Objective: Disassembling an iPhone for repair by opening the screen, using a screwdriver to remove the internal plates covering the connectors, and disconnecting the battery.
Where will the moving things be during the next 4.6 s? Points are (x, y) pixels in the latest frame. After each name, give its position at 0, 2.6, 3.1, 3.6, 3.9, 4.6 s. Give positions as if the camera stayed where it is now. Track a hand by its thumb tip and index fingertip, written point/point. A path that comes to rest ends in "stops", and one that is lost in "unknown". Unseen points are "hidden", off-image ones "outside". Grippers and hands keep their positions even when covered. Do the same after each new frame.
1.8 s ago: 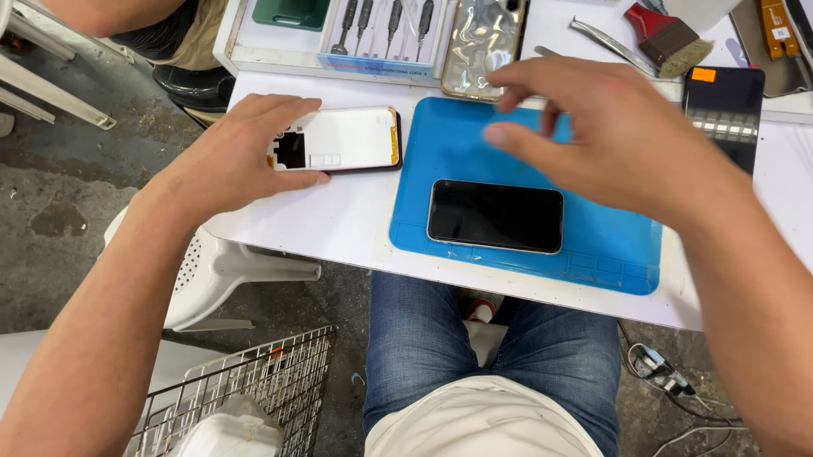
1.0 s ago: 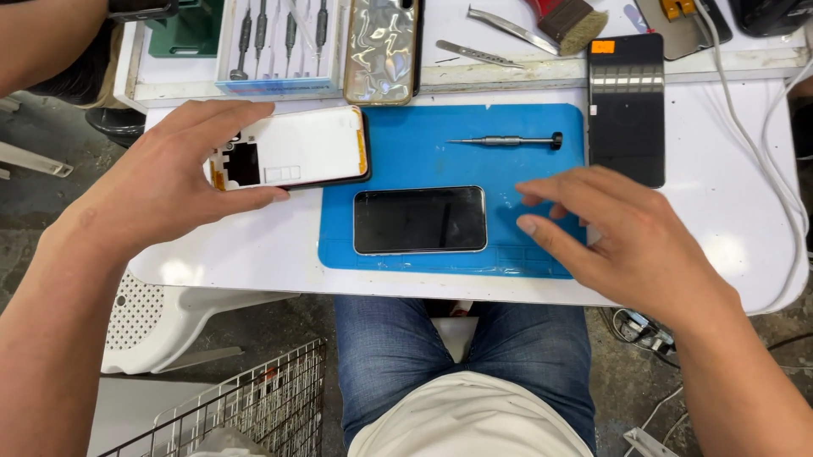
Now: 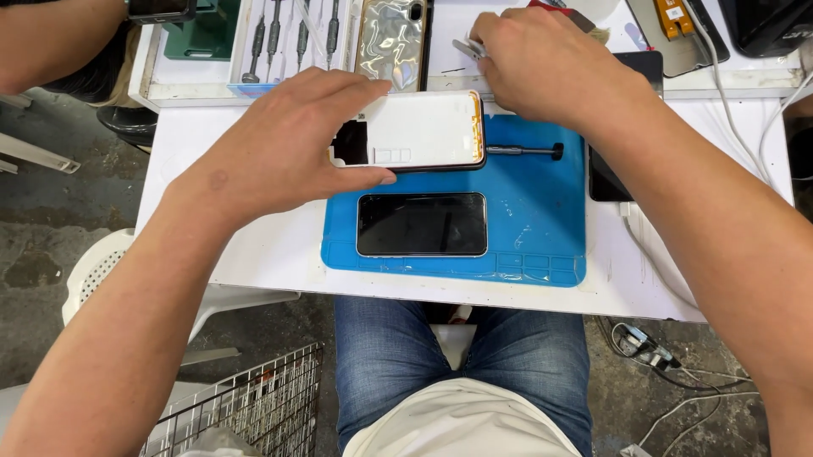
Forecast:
white opened phone body: (406, 131) (504, 28) stops
flat metal pry tool: (467, 51) (561, 76) (553, 80) (507, 70) (475, 64) hidden
metal tweezers: (479, 47) (579, 75) (571, 81) (528, 76) (520, 103) hidden
yellow T-7000 glue tube: hidden hidden (253, 5) (291, 1) (301, 3) (275, 21)
right hand: (487, 62)/(488, 44) (529, 98)/(563, 67) (525, 103)/(547, 85) (506, 86)/(488, 100) (467, 74)/(465, 105) (259, 67)/(287, 75)

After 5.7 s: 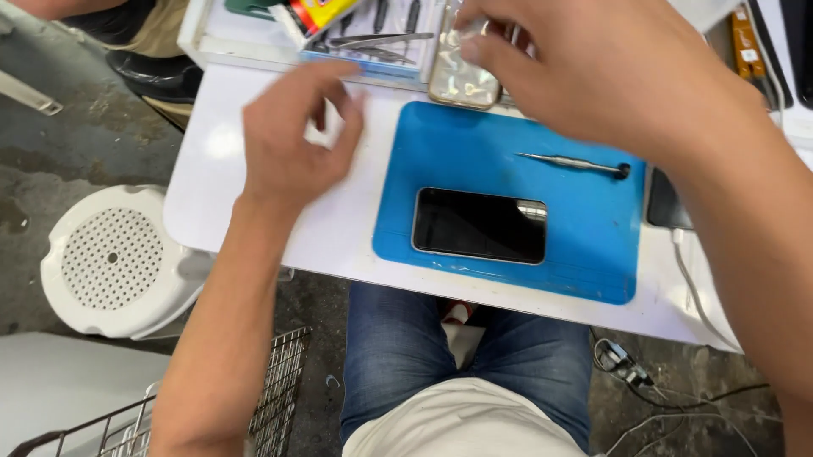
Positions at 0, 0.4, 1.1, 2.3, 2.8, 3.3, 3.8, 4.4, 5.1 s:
iPhone with black screen: (480, 226) (505, 227) (482, 186) (501, 200) (495, 193) (489, 198) (541, 188) (546, 166) (582, 185)
flat metal pry tool: (379, 53) (379, 53) (379, 53) (379, 53) (361, 11) (529, 134) (618, 243) (659, 213) (716, 174)
left hand: (362, 104)/(366, 85) (507, 267)/(525, 189) (492, 180)/(467, 126) (541, 218)/(491, 151) (540, 214)/(490, 142) (540, 209)/(471, 115) (576, 211)/(544, 114) (538, 156)/(525, 127) (624, 210)/(581, 112)

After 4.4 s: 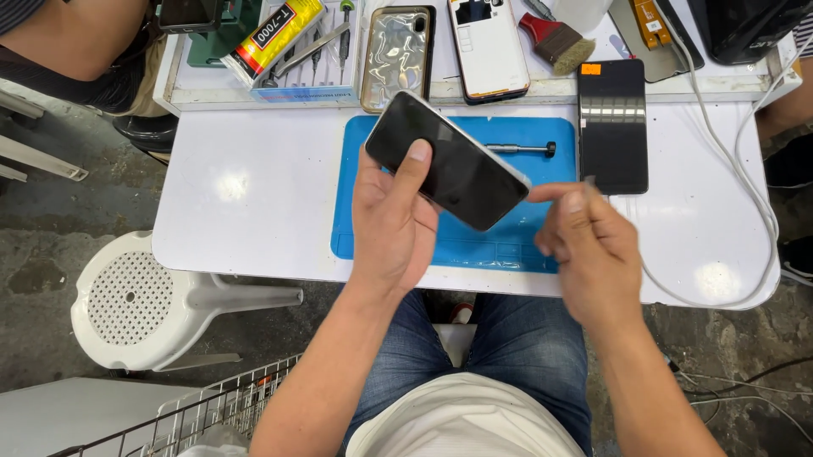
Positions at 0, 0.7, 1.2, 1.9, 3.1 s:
iPhone with black screen: (447, 160) (475, 172) (472, 165) (483, 159) (487, 157)
flat metal pry tool: (587, 190) (617, 144) (618, 136) (595, 151) hidden
left hand: (423, 151)/(416, 128) (516, 189)/(446, 107) (514, 180)/(446, 102) (519, 173)/(460, 104) (526, 162)/(464, 103)
right hand: (559, 202)/(530, 203) (594, 131)/(551, 151) (577, 142)/(567, 134) (563, 158)/(557, 141) (558, 162)/(548, 158)

